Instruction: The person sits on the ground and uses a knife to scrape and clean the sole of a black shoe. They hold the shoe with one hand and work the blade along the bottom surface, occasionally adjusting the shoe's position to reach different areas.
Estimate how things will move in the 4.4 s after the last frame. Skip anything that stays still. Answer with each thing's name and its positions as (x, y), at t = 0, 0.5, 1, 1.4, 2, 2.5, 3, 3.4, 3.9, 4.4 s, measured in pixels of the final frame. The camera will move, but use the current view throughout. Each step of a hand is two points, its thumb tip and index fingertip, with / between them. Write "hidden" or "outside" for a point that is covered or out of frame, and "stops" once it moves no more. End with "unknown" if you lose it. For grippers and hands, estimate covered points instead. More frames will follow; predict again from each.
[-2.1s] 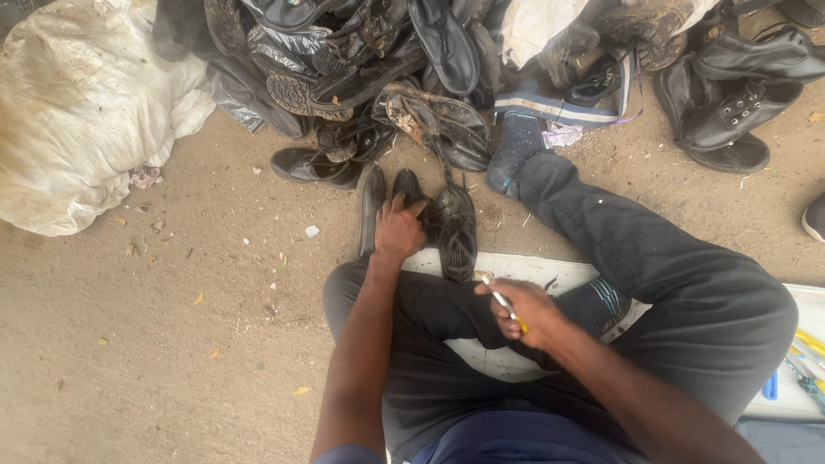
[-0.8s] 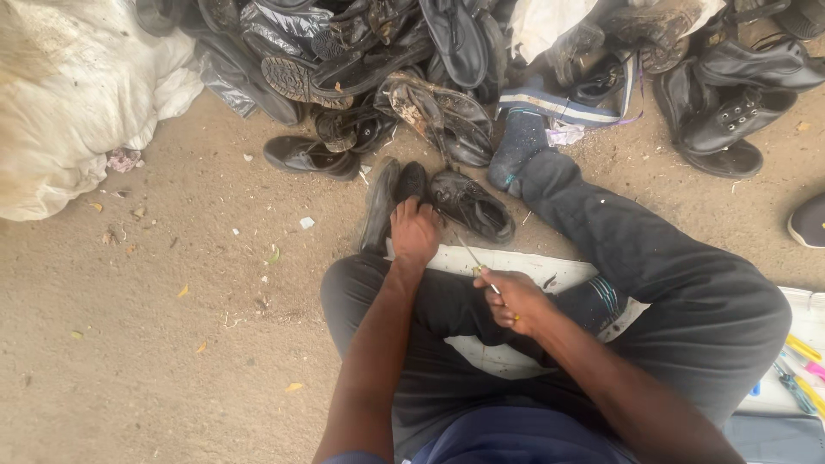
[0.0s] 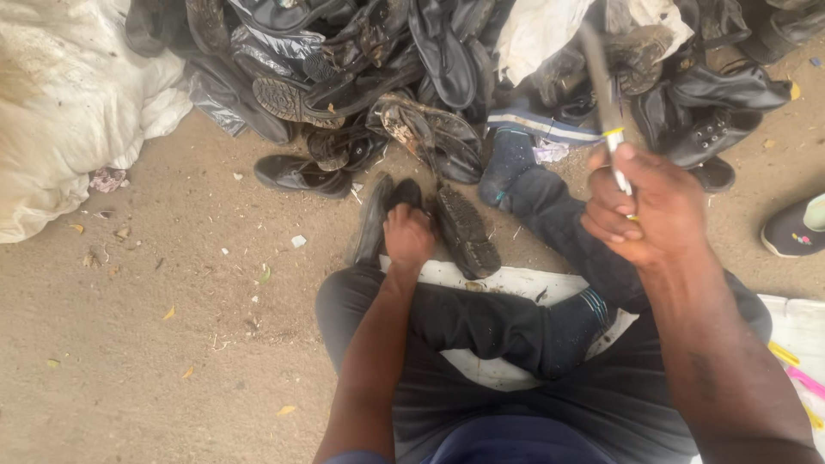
knife with yellow and white handle: (611, 126) (532, 253) (533, 246) (512, 251) (503, 254) (495, 249) (491, 239) (481, 239) (483, 261) (504, 283)
worn black shoe with printed insole: (465, 233) (492, 230) (464, 234) (478, 219) (485, 220) (484, 210) (489, 207) (490, 208) (498, 209) (521, 225)
left hand: (405, 200)/(399, 202) (490, 239)/(442, 226) (442, 259)/(435, 243) (471, 234)/(473, 222) (470, 236)/(471, 234) (473, 236)/(470, 228) (473, 229)/(468, 220) (473, 229)/(469, 220) (480, 227)/(477, 221) (503, 235)/(501, 229)
right hand: (628, 159)/(600, 176) (529, 272)/(530, 284) (533, 263)/(534, 278) (520, 274)/(521, 266) (508, 274)/(513, 262) (500, 273)/(505, 262) (496, 258)/(500, 257) (484, 253)/(482, 259) (478, 268)/(476, 277) (500, 298)/(501, 303)

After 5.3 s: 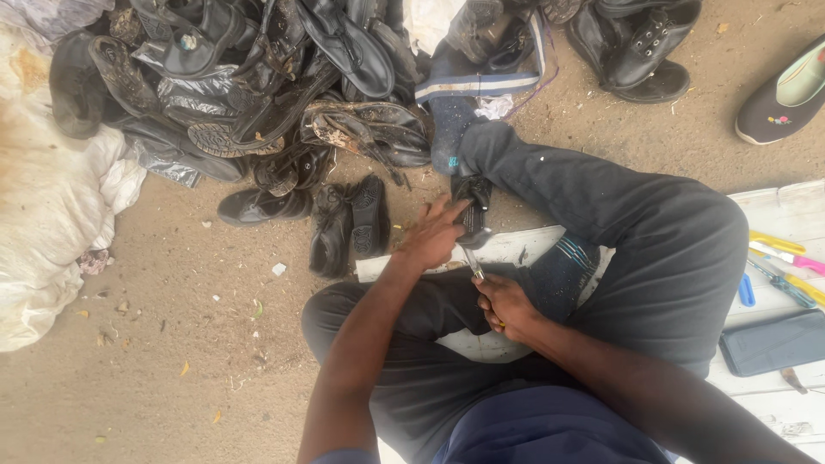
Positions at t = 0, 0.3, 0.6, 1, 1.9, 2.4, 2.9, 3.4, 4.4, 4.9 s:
knife with yellow and white handle: (474, 266) (491, 266) (492, 217) (486, 219) (481, 220) (465, 216) (452, 241) (459, 241) (476, 216) (455, 188)
worn black shoe with printed insole: (470, 210) (455, 213) (432, 199) (430, 197) (427, 204) (432, 187) (441, 184) (452, 183) (425, 206) (421, 205)
left hand: (454, 242)/(467, 233) (470, 251)/(470, 249) (482, 209)/(476, 206) (478, 203)/(475, 200) (462, 178)/(455, 173) (456, 194)/(449, 186) (445, 189)/(442, 185) (454, 179)/(453, 180) (408, 190)/(393, 152) (429, 194)/(416, 197)
right hand: (478, 280)/(473, 287) (489, 274)/(485, 284) (499, 224)/(500, 228) (491, 229)/(495, 235) (483, 229)/(485, 224) (470, 229)/(472, 230) (458, 248)/(461, 247) (460, 257)/(462, 264) (479, 225)/(482, 220) (458, 198)/(461, 195)

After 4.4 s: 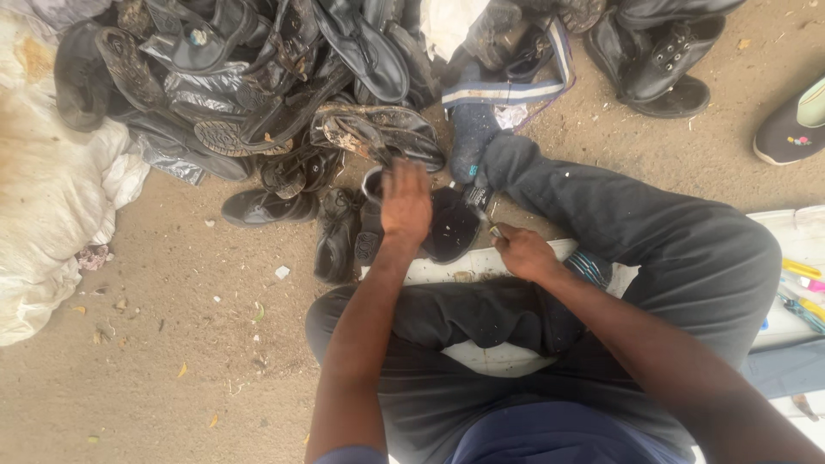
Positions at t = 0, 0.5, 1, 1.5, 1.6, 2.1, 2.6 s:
knife with yellow and white handle: (492, 228) (472, 197) (472, 226) (458, 237) (449, 221) (442, 220) (429, 240)
worn black shoe with printed insole: (441, 217) (436, 215) (433, 219) (432, 220) (430, 218) (427, 235) (426, 256)
left hand: (424, 199)/(409, 160) (445, 204)/(431, 206) (439, 204)/(426, 205) (432, 207)/(421, 209) (430, 208)/(418, 212) (420, 224)/(411, 221) (387, 247)/(378, 244)
right hand: (496, 238)/(499, 232) (474, 208)/(478, 204) (473, 231)/(472, 223) (462, 249)/(461, 244) (454, 234)/(454, 230) (453, 240)/(449, 238) (449, 268)/(449, 266)

